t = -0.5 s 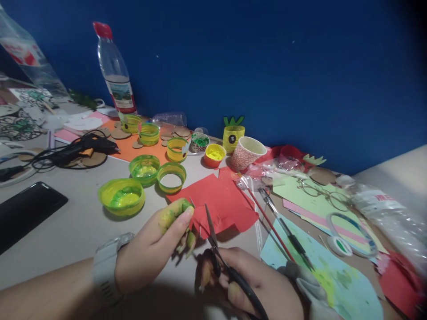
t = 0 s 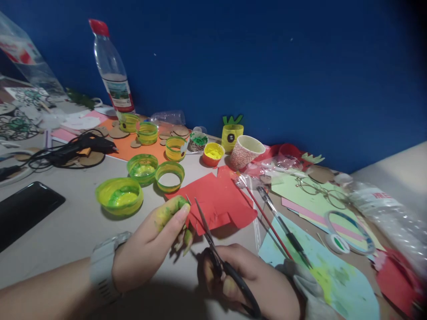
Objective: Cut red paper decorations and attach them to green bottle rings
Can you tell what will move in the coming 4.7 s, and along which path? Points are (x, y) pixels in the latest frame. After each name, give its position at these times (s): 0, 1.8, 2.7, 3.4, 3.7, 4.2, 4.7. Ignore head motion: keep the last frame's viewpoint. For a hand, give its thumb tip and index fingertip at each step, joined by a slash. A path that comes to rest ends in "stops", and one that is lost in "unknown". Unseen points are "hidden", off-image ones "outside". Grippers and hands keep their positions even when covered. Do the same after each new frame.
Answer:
right hand: (215, 288)/(217, 290) (212, 285)/(215, 289) (210, 286)/(214, 290) (210, 284)/(215, 291) (210, 283)/(215, 290) (208, 278)/(215, 289) (203, 280)/(214, 290)

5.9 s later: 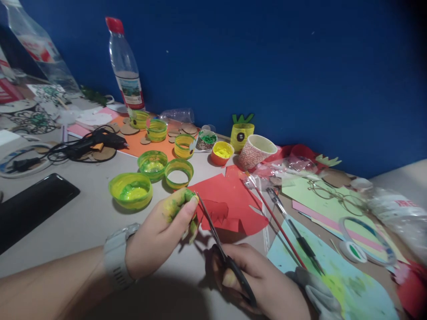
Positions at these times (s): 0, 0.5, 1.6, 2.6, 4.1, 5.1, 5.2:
black-handled scissors: (223, 253) (223, 253) (225, 255) (224, 254) (250, 239) stops
left hand: (196, 197)/(197, 219) (196, 197)/(197, 217) (201, 202)/(201, 226) (200, 202)/(199, 224) (208, 200)/(205, 218) (221, 234)/(214, 247) (221, 232)/(211, 247)
right hand: (211, 274)/(223, 285) (209, 272)/(222, 283) (221, 275)/(223, 285) (218, 274)/(222, 285) (214, 268)/(218, 254) (213, 249)/(219, 250) (211, 248)/(217, 250)

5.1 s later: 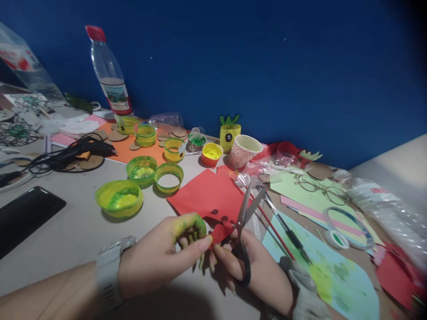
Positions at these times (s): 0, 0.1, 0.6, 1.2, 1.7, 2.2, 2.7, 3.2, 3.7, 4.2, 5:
black-handled scissors: (239, 235) (238, 236) (232, 233) (217, 251) stops
red paper sheet with notched edge: (213, 203) (213, 203) (212, 197) (207, 178) (215, 198) stops
left hand: (211, 235)/(205, 248) (211, 233)/(202, 249) (197, 205)/(196, 219) (176, 183)/(171, 203) (201, 217)/(201, 233) (201, 215)/(203, 232) (201, 215)/(199, 231) (200, 218)/(196, 236) (199, 219)/(198, 235) (199, 218)/(197, 234) (199, 219)/(195, 235)
right hand: (203, 250)/(210, 251) (202, 250)/(209, 251) (217, 247)/(206, 248) (202, 275)/(207, 282) (213, 277)/(210, 285) (219, 280)/(208, 290) (218, 283)/(210, 287) (207, 297)/(216, 291) (205, 286)/(212, 288) (215, 280)/(210, 287) (215, 279)/(214, 286)

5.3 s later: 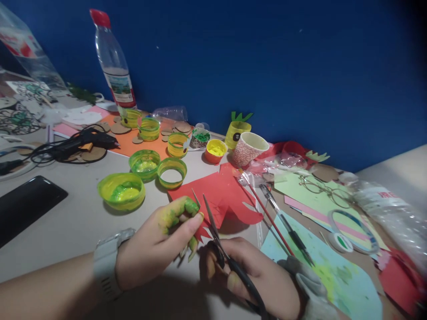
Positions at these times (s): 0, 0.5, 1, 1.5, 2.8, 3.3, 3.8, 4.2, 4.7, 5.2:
left hand: (202, 213)/(199, 230) (200, 211)/(200, 229) (199, 210)/(200, 232) (199, 211)/(197, 236) (187, 201)/(191, 219) (190, 202)/(190, 227) unknown
right hand: (219, 276)/(217, 284) (216, 274)/(217, 283) (218, 276)/(216, 282) (217, 279)/(216, 284) (208, 296)/(204, 283) (227, 288)/(200, 281) (214, 299)/(203, 292) (217, 295)/(201, 289) (222, 289)/(199, 288) (222, 284)/(207, 291)

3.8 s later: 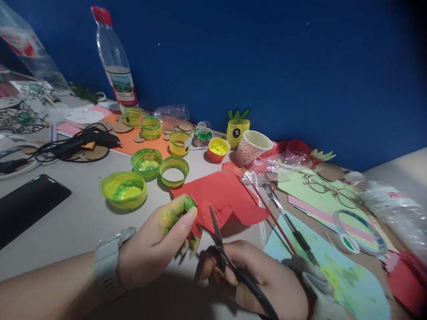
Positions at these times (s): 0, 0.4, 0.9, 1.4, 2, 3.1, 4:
right hand: (216, 300)/(205, 292) (220, 296)/(203, 289) (226, 290)/(201, 288) (225, 285)/(209, 291) (218, 286)/(221, 291) (212, 290)/(219, 291) (218, 284)/(219, 286)

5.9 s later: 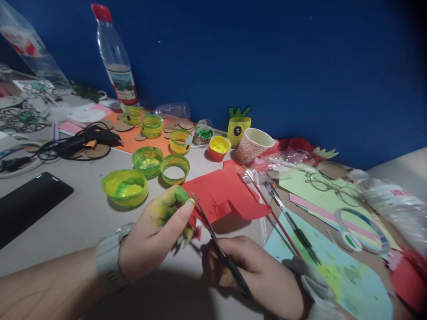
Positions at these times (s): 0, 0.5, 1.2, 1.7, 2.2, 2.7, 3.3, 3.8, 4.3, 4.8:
black-handled scissors: (221, 252) (220, 251) (219, 249) (220, 253) (218, 257) (246, 238) (253, 226) (245, 235) (222, 242) (224, 240)
red paper sheet with notched edge: (223, 196) (223, 196) (222, 196) (222, 195) (225, 197) (221, 200) (221, 198) (219, 197) (215, 180) (219, 192)
left hand: (191, 200)/(191, 217) (190, 198)/(190, 213) (190, 198)/(192, 216) (188, 198)/(190, 214) (178, 183)/(187, 191) (206, 204)/(203, 222) (215, 218)/(211, 232) (211, 209)/(207, 226) (188, 172)/(178, 188) (200, 201)/(196, 221)
right hand: (210, 275)/(218, 281) (210, 277)/(218, 282) (209, 274)/(219, 281) (212, 289)/(211, 284) (209, 306)/(218, 287) (217, 275)/(216, 254) (215, 230)/(219, 241) (212, 241)/(216, 253) (220, 278)/(216, 278) (222, 262)/(219, 271)

